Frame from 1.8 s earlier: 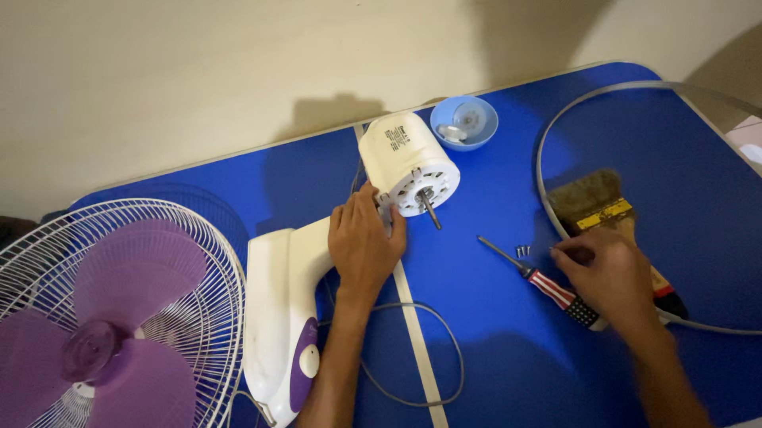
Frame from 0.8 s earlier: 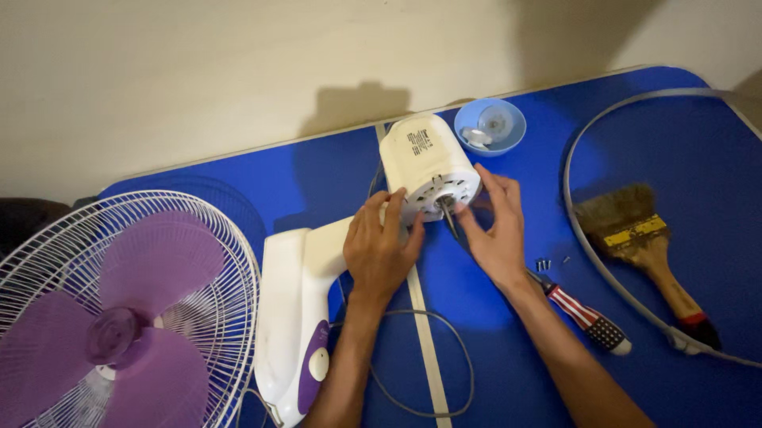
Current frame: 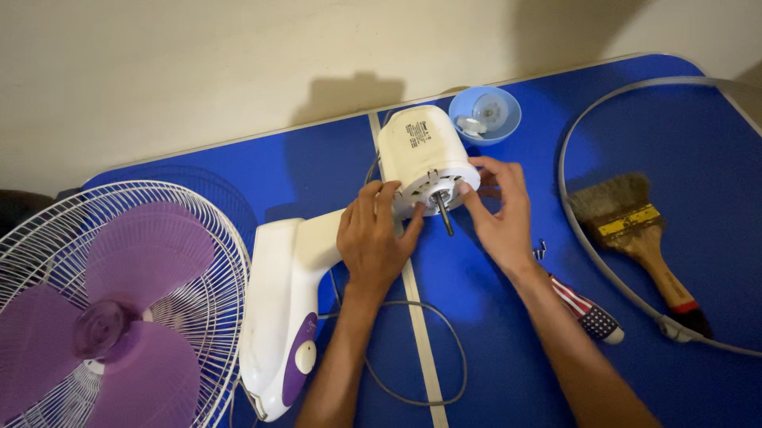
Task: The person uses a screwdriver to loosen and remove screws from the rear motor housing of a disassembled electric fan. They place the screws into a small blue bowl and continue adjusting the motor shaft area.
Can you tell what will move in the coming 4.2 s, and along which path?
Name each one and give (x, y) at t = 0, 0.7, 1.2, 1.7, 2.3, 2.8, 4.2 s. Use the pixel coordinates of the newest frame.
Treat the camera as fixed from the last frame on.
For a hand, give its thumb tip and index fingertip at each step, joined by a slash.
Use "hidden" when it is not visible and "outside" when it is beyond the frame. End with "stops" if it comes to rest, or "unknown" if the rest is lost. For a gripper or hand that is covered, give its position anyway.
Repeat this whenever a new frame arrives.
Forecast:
left hand: (419, 205)/(394, 183) (419, 208)/(400, 177) (425, 204)/(409, 175) (438, 207)/(405, 177) (427, 213)/(405, 181) (431, 209)/(407, 182) (388, 232)/(367, 207)
right hand: (463, 186)/(471, 163) (456, 195)/(468, 157) (457, 188)/(467, 155) (449, 173)/(459, 159) (435, 214)/(451, 154) (441, 204)/(454, 166) (446, 170)/(465, 140)

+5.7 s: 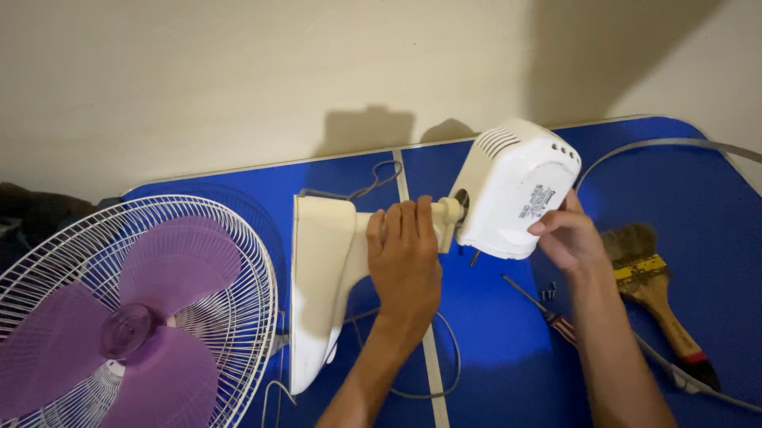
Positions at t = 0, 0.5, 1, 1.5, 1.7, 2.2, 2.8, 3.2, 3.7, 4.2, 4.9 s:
white fan body with motor housing and base: (399, 232) (401, 235) (411, 243) (409, 259) (410, 262) (406, 272) (403, 270) (390, 269) stops
round white vented motor cover: (494, 250) (501, 259) (528, 244) (514, 255) (512, 255) (509, 255) (505, 255) (484, 263) (477, 258) (486, 255) (486, 254)
left hand: (421, 235)/(424, 197) (424, 234)/(428, 202) (445, 256)/(448, 208) (447, 278)/(445, 231) (467, 269)/(462, 218) (495, 251)/(493, 225) (491, 253)/(483, 220) (453, 277)/(437, 217) (468, 269)/(469, 204) (474, 268)/(485, 213) (481, 272)/(486, 214)
right hand: (541, 231)/(529, 173) (553, 243)/(541, 179) (541, 182)/(535, 147) (515, 191)/(511, 194) (512, 191)/(507, 197) (502, 196)/(505, 199) (498, 197)/(504, 198) (489, 200)/(491, 189) (502, 228)/(513, 204) (483, 250)/(515, 219) (484, 249)/(516, 219)

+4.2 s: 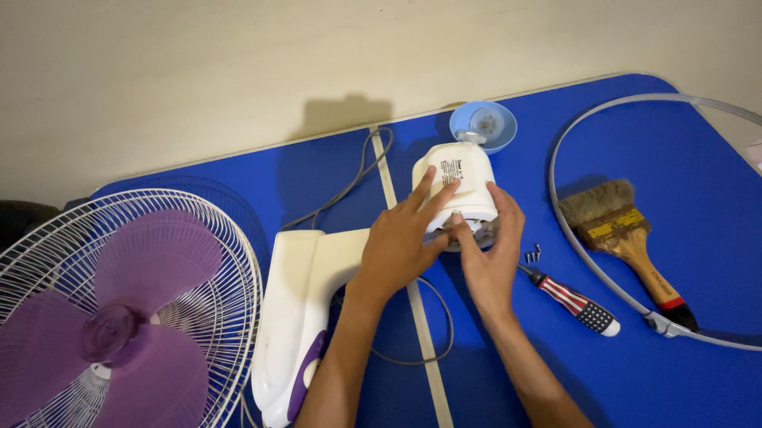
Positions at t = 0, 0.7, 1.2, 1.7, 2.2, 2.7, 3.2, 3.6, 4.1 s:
left hand: (449, 240)/(457, 181) (456, 244)/(458, 182) (454, 240)/(461, 188) (460, 250)/(446, 208) (447, 237)/(441, 211) (447, 240)/(441, 216) (445, 229)/(440, 207) (443, 232)/(442, 213) (446, 235)/(442, 219)
right hand: (457, 220)/(489, 185) (459, 219)/(491, 186) (462, 222)/(490, 188) (485, 209)/(489, 185) (469, 220)/(481, 180) (471, 215)/(478, 182) (459, 227)/(459, 201) (458, 228)/(457, 212) (455, 235)/(458, 214)

